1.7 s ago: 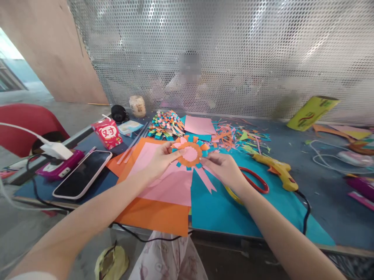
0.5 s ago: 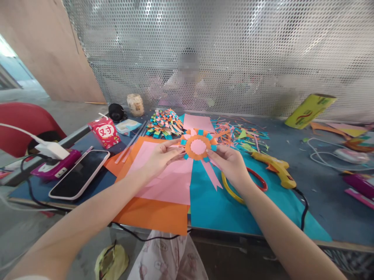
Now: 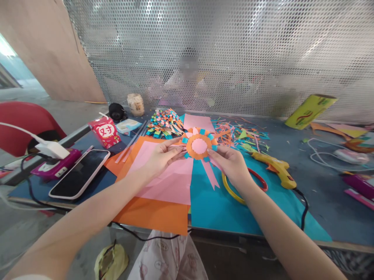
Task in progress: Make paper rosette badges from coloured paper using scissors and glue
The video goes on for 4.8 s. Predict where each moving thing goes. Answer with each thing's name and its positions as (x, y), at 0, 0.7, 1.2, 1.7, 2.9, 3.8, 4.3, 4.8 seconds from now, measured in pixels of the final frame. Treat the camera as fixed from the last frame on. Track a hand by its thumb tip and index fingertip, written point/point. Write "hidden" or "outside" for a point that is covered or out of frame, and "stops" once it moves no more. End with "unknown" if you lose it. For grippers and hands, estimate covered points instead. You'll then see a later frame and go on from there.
paper rosette with pink tails: (199, 146) (197, 146) (197, 148) (191, 154) (192, 152) (220, 129) (229, 125) (191, 155)
large pink paper sheet: (164, 177) (164, 177) (164, 177) (164, 177) (164, 177) (157, 174) stops
left hand: (184, 148)/(184, 138) (187, 152)/(182, 140) (187, 154)/(182, 143) (188, 153)/(182, 143) (185, 147)/(180, 136) (158, 173)/(156, 150) (174, 185)/(167, 159) (138, 155)/(128, 144)
right hand: (205, 150)/(207, 156) (203, 152)/(216, 161) (203, 151)/(208, 157) (204, 152)/(202, 150) (204, 156)/(209, 157) (230, 139)/(230, 143) (239, 135)/(240, 139) (198, 164)/(195, 166)

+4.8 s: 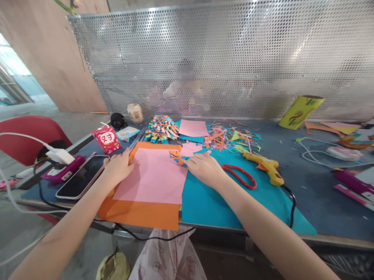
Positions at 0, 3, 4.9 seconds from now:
large orange paper sheet: (142, 209) (131, 174) hidden
left hand: (136, 159)/(127, 149) (123, 145)/(124, 145) unknown
right hand: (190, 165)/(188, 167) (221, 146)/(216, 145) (235, 118)/(229, 121)

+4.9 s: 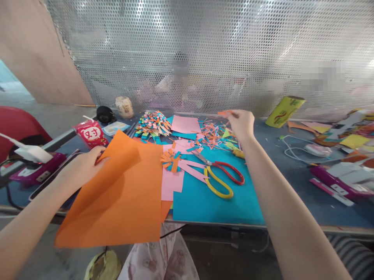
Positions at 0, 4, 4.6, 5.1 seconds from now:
large orange paper sheet: hidden (113, 203) (163, 143) (170, 129)
scissors with yellow and red handles: (211, 168) (238, 150) (232, 129) (234, 133)
right hand: (226, 115)/(221, 118) (224, 155)/(232, 157) (200, 136)/(215, 135) unknown

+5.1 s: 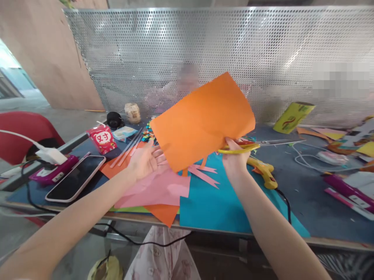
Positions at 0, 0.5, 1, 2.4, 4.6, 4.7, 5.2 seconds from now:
large orange paper sheet: (178, 134) (184, 122) (172, 121) (165, 133) (195, 139) (194, 138) (165, 114)
scissors with yellow and red handles: (242, 139) (244, 142) (204, 155) (206, 155) (256, 130) (256, 129) (211, 152)
left hand: (154, 138)/(165, 144) (164, 139)/(163, 134) (149, 132)/(152, 129) (158, 136)/(158, 130) (157, 135)/(157, 134) (159, 137)/(159, 136) (143, 125)/(141, 120)

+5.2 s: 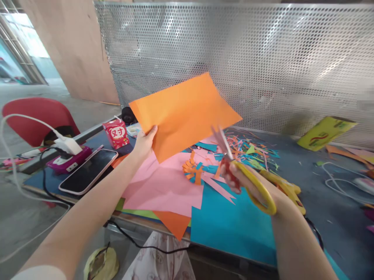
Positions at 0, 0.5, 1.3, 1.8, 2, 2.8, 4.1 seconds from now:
large orange paper sheet: (183, 116) (184, 108) (193, 107) (195, 107) (195, 108) (198, 112) (205, 116)
scissors with yellow and red handles: (235, 165) (221, 172) (221, 171) (219, 171) stops
left hand: (159, 125)/(157, 120) (160, 124)/(157, 118) (163, 128)/(161, 122) (164, 129)/(162, 124) (166, 129)/(163, 125) (169, 132)/(166, 129) (170, 135)/(169, 130)
right hand: (225, 165)/(228, 174) (209, 176)/(220, 187) (208, 172)/(218, 186) (206, 173)/(221, 185) (207, 171)/(219, 186) (205, 170)/(216, 184) (206, 164)/(214, 181)

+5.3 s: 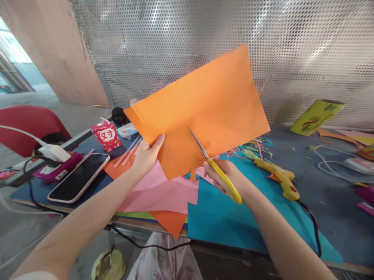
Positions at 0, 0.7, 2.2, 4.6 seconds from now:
large orange paper sheet: (200, 112) (201, 111) (209, 115) (209, 126)
left hand: (163, 135)/(162, 128) (163, 136)/(164, 131) (167, 138)/(168, 134) (171, 144)/(173, 142)

